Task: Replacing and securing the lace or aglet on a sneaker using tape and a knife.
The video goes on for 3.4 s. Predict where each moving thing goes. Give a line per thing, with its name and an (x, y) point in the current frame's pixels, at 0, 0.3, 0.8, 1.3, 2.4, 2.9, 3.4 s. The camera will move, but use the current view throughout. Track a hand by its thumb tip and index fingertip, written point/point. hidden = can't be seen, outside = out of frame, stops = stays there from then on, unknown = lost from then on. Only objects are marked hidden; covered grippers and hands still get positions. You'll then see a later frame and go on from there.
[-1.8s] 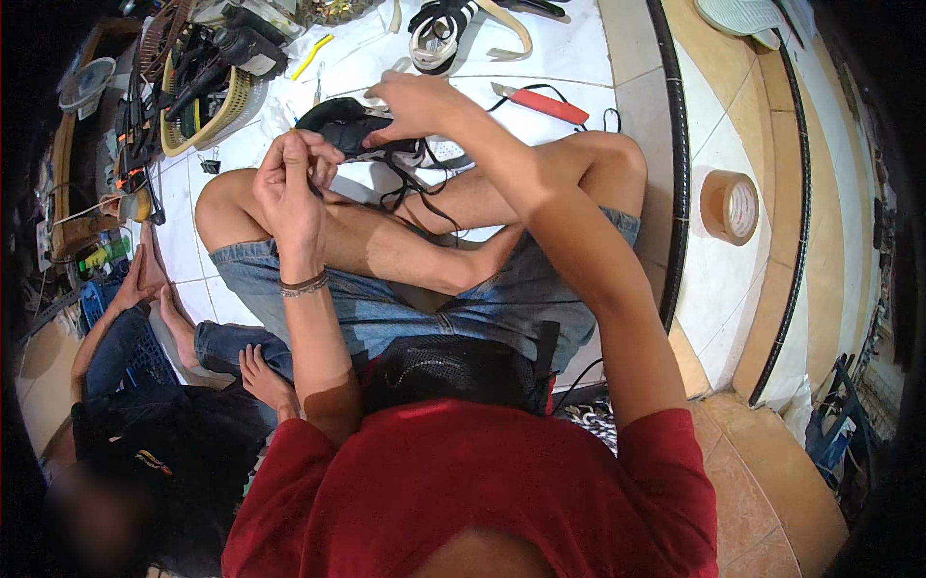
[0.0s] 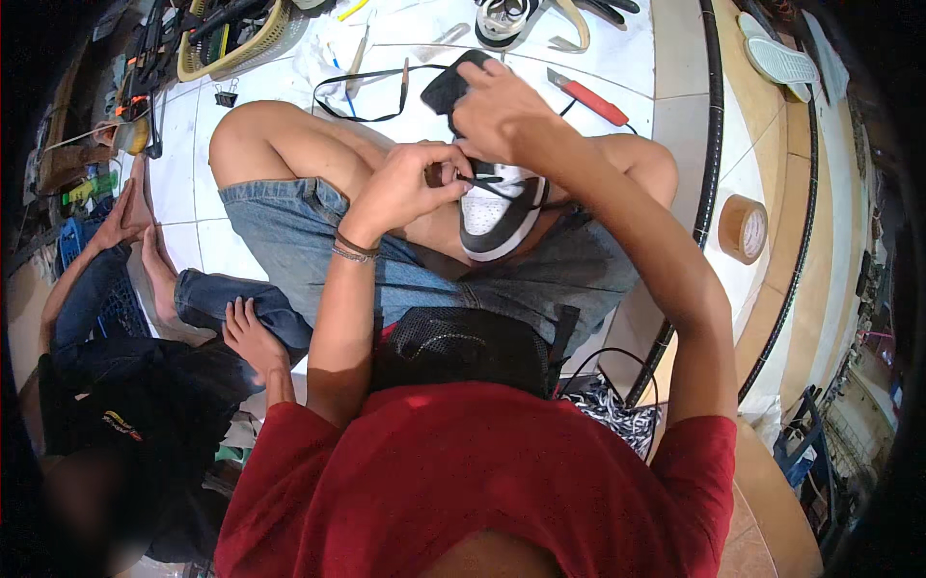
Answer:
black and white sneaker: (492, 171) (498, 161) (501, 163) (500, 158) (503, 143) (479, 95) (479, 95)
black shoelace: (485, 182) (494, 184) (486, 176) (470, 149) (548, 159) (541, 151) (556, 174)
left hand: (462, 187)/(459, 177) (473, 190)/(469, 180) (471, 222)/(490, 199) (472, 242)/(488, 207) (501, 174)/(500, 157) (449, 181)/(447, 160) outside
right hand: (464, 150)/(481, 129) (483, 129)/(502, 113) (489, 171)/(493, 148) (476, 146)/(498, 133) unknown

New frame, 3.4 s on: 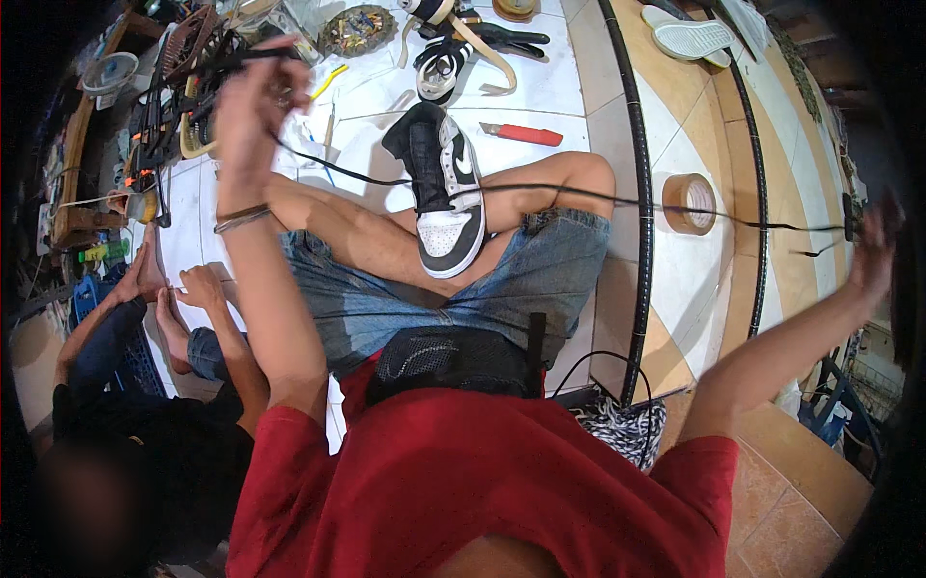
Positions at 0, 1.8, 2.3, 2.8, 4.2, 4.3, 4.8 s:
black and white sneaker: (443, 185) (443, 185) (443, 185) (443, 185) (443, 185) (443, 185) (416, 150)
black shoelace: (466, 191) (446, 171) (434, 187) (471, 178) (415, 169) (441, 169) (417, 179)
left hand: (266, 59)/(304, 46) (168, 47)/(183, 41) unknown
right hand: (864, 192)/(870, 167) (859, 227)/(860, 218) unknown

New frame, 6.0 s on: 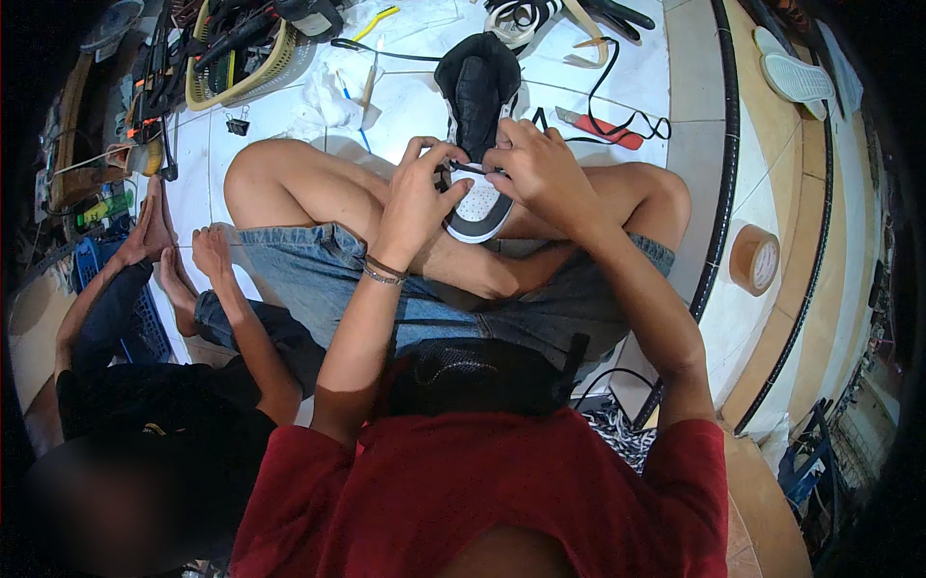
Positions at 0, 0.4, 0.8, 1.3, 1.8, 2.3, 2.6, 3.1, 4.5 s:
black and white sneaker: (479, 137) (473, 138) (491, 130) (493, 127) (486, 133) (489, 131) (495, 124) (491, 127) (485, 145)
black shoelace: (470, 168) (469, 172) (483, 167) (480, 170) (486, 197) (503, 177) stops
left hand: (462, 183)/(459, 159) (473, 194)/(462, 157) (510, 218)/(448, 123) (504, 213)/(447, 130) (505, 215)/(446, 130) (507, 217)/(445, 132) (508, 217)/(446, 132) (509, 215)/(451, 130) outside
right hand: (495, 178)/(498, 167) (492, 184)/(492, 173) (501, 181)/(504, 169) (494, 184)/(492, 174) (478, 119)/(502, 113) (458, 39)/(472, 37) outside outside (568, 204)/(572, 186)

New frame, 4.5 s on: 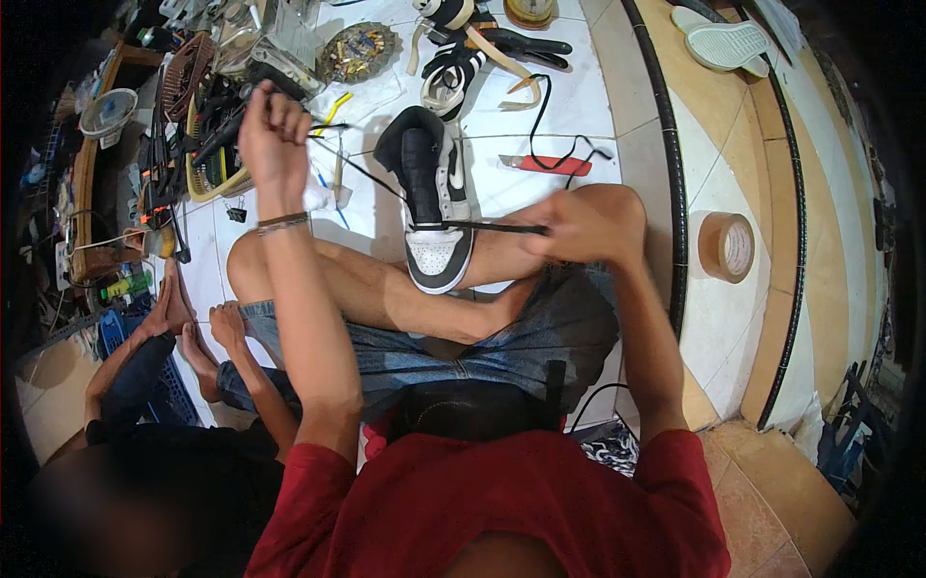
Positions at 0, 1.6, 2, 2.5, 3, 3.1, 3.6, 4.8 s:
black shoelace: (451, 225) outside outside hidden outside (493, 572) (452, 209) (454, 222)

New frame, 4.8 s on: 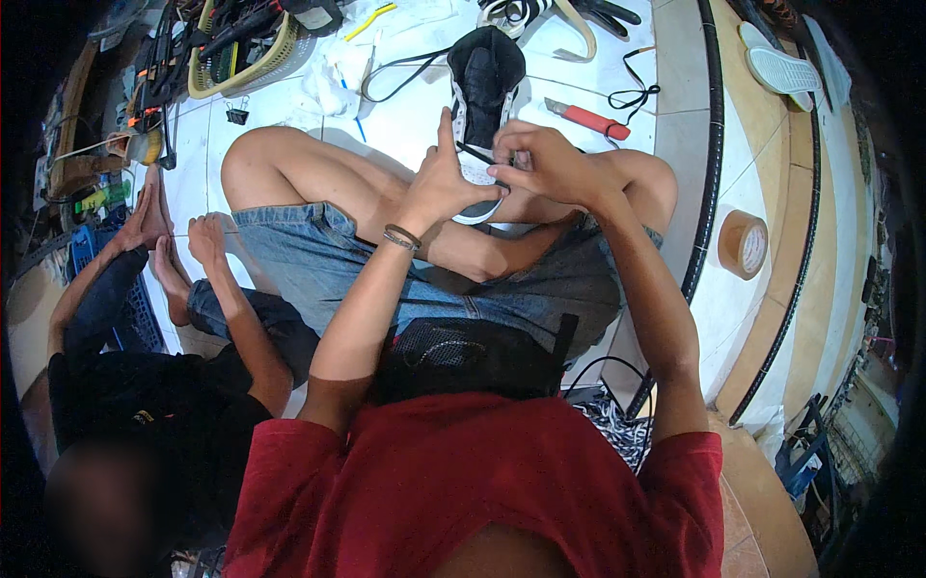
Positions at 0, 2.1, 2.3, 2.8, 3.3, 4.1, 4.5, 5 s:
black shoelace: (476, 153) (497, 165) (484, 159) (467, 153) (481, 153) (486, 151) (477, 155) (487, 146)
left hand: (500, 191)/(442, 109) (506, 203)/(452, 119) (494, 198)/(437, 119) (503, 194)/(445, 116) (503, 195)/(452, 117) (504, 195)/(446, 115) (439, 40)/(427, 47) outside
right hand: (495, 176)/(503, 165) outside (470, 80)/(479, 62) (477, 166)/(481, 153) (465, 99)/(492, 95) (489, 8)/(500, 14) (533, 115)/(548, 146) (797, 126)/(777, 109)

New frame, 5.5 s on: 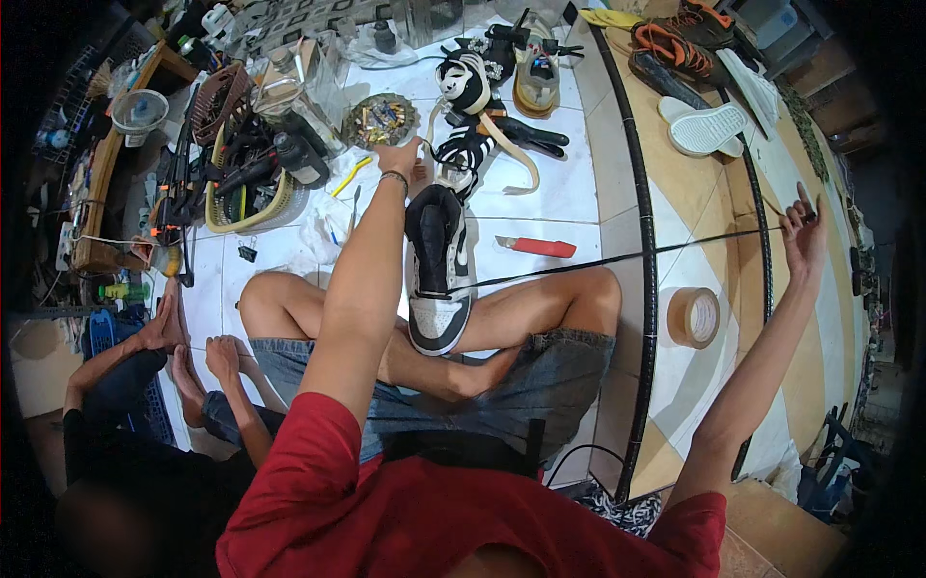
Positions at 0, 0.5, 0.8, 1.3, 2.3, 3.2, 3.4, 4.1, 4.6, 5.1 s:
black shoelace: (453, 290) (454, 293) (464, 289) (483, 320) (536, 466) (437, 289) (443, 285) stops
left hand: (412, 137)/(388, 147) (426, 115)/(425, 116) (404, 30)/(405, 31) unknown

